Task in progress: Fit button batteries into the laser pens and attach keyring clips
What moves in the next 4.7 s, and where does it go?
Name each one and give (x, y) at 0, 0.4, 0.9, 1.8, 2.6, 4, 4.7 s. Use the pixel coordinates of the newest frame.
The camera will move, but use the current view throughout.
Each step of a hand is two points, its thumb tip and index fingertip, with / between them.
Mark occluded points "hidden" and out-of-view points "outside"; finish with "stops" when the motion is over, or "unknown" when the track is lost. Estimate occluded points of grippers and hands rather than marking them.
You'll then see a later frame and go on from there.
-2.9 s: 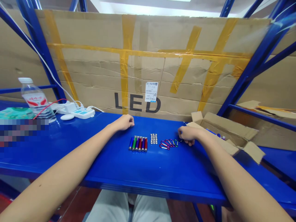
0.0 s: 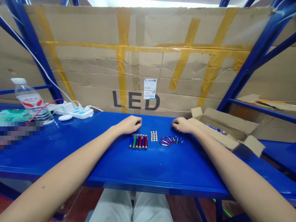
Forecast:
red laser pen: (146, 142) (146, 142) (146, 142) (167, 121) (166, 123) (161, 123) (162, 124)
silver button battery: (151, 132) (151, 132) (152, 132) (152, 132) (152, 131) (158, 121) hidden
left hand: (141, 125)/(140, 127) (147, 130)/(148, 132) (146, 130)/(146, 131) (148, 131)/(154, 135) (147, 132)/(157, 134) (159, 121)/(160, 122) (147, 127)/(150, 127)
right hand: (174, 125)/(173, 128) (169, 123)/(169, 127) (149, 144)/(149, 148) (169, 125)/(169, 124) (167, 126)/(162, 126) (158, 126)/(154, 125) (161, 126)/(156, 126)

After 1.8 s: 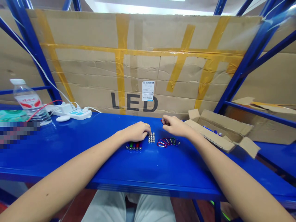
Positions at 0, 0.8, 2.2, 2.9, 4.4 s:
red laser pen: (164, 122) (163, 125) (158, 125) (159, 126) (157, 125)
silver button battery: (149, 133) (150, 132) (155, 123) hidden hidden
silver button battery: (152, 133) hidden hidden (146, 131) (153, 123)
left hand: (145, 132)/(151, 137) (144, 133)/(154, 135) (155, 123)/(156, 123) (144, 129)/(147, 129) (153, 125)/(155, 125)
right hand: (165, 126)/(165, 126) (163, 128)/(159, 128) (155, 128)/(151, 127) (157, 127)/(152, 127) (155, 128)/(154, 130)

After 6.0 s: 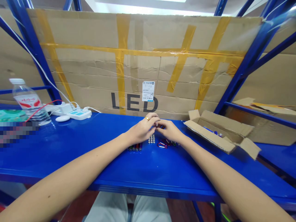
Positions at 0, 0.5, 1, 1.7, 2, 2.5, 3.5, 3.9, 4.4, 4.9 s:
silver button battery: hidden hidden (148, 132) (155, 125) hidden hidden hidden hidden hidden hidden
left hand: (154, 127)/(161, 122) (153, 126)/(160, 122) (147, 131)/(147, 133) (154, 126)/(156, 126) (144, 123)/(146, 124) (136, 132)/(138, 133) (152, 122)/(151, 123) (153, 126)/(152, 127) stops
right hand: (157, 129)/(155, 130) (157, 129)/(153, 130) (158, 130)/(155, 130) (156, 131)/(156, 132) (156, 130)/(154, 130) (156, 130)/(154, 129) (155, 128)/(149, 126) (157, 128)/(148, 124) (156, 126)/(153, 128) (158, 127)/(154, 127)

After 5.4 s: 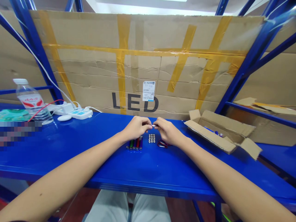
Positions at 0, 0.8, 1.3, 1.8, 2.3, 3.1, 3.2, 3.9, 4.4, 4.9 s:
red laser pen: (155, 126) (156, 127) (152, 123) (138, 119) (140, 117) (145, 122) (145, 122) (146, 124) (150, 127) (149, 123)
red carabiner clip: (161, 145) (161, 145) (161, 145) (159, 144) (157, 138) (153, 125) (152, 125) (153, 122) (153, 123) (155, 120)
silver pen end cap: (153, 126) (154, 127) (150, 122) (147, 118) (143, 114) (148, 121) (148, 121) (150, 123) (151, 123) (153, 122)
left hand: (151, 127)/(151, 129) (152, 127)/(153, 128) (151, 122)/(150, 123) (141, 112)/(138, 112) (145, 112)/(141, 116) (153, 125)/(148, 128) (153, 125)/(147, 128) (152, 125)/(150, 126) (149, 130)/(153, 119) (150, 125)/(152, 118)
right hand: (156, 127)/(153, 129) (156, 126)/(155, 131) (153, 126)/(151, 124) (162, 147)/(163, 148) (160, 141)/(160, 142) (154, 129)/(149, 124) (153, 129)/(147, 125) (157, 125)/(151, 121) (154, 126)/(150, 122) (155, 123)/(151, 119)

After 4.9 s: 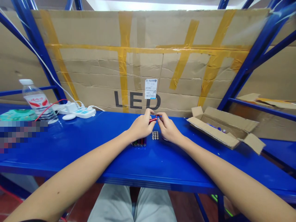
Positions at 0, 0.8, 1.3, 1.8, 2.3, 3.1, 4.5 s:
red carabiner clip: (158, 117) (162, 117) (164, 119) (167, 121) (167, 121) (166, 122) (169, 120)
left hand: (154, 122)/(155, 115) (153, 114)/(153, 117) (155, 116)/(155, 121) (137, 102)/(150, 108) (139, 102)/(152, 108) (138, 102)/(151, 105) (137, 102)/(153, 108)
right hand: (158, 120)/(155, 116) (160, 120)/(157, 117) (156, 121)/(154, 123) (159, 120)/(159, 125) (159, 120)/(159, 125) (158, 122)/(158, 127) (161, 121)/(162, 126)

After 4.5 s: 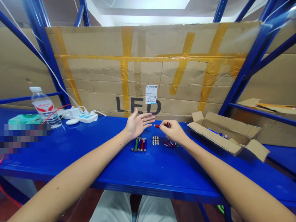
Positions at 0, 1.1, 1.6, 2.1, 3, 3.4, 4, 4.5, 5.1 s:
red laser pen: (157, 126) (160, 123) (159, 124) (158, 125) (155, 126) (155, 132) stops
red carabiner clip: (168, 125) (169, 124) (168, 124) (167, 126) (164, 128) (164, 132) hidden hidden hidden
silver pen end cap: hidden hidden hidden hidden (158, 126) (159, 133) stops
left hand: (137, 107)/(153, 113) (138, 108)/(151, 113) (138, 108)/(152, 114) (139, 108)/(152, 115) (152, 125)/(152, 125) (151, 131)/(152, 131) (151, 134)/(152, 133) stops
right hand: (161, 126)/(162, 131) (163, 124)/(163, 129) (163, 125)/(162, 129) (161, 126)/(161, 130) (160, 129)/(159, 130) (164, 132)/(161, 133) (161, 134)/(158, 134) stops

